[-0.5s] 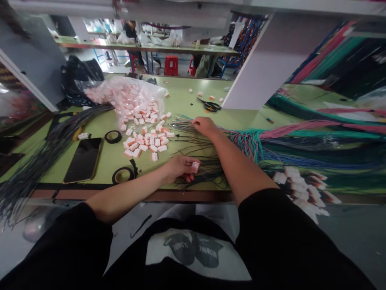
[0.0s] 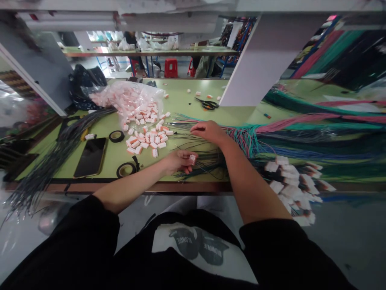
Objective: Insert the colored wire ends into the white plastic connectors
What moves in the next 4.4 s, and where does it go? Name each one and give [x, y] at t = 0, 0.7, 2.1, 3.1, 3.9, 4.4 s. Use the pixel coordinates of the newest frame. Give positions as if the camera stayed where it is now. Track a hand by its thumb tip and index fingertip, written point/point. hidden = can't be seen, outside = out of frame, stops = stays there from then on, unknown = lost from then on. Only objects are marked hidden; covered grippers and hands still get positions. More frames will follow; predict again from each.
white plastic connector: [192, 158] [192, 147] [196, 150] [193, 148] [195, 149] [193, 146]
thin colored wire: [194, 131] [206, 146] [204, 150] hidden hidden hidden
thin colored wire: hidden hidden hidden [211, 120] [209, 118] [200, 137]
left hand: [198, 162]/[198, 157] [197, 152]/[198, 144] [203, 152]/[202, 147] [202, 150]/[199, 146] [200, 152]/[200, 147] [198, 150]/[198, 143]
right hand: [192, 132]/[189, 133] [204, 145]/[202, 148] [204, 149]/[202, 152] [210, 120]/[208, 120] [208, 117]/[206, 115] [198, 137]/[197, 136]

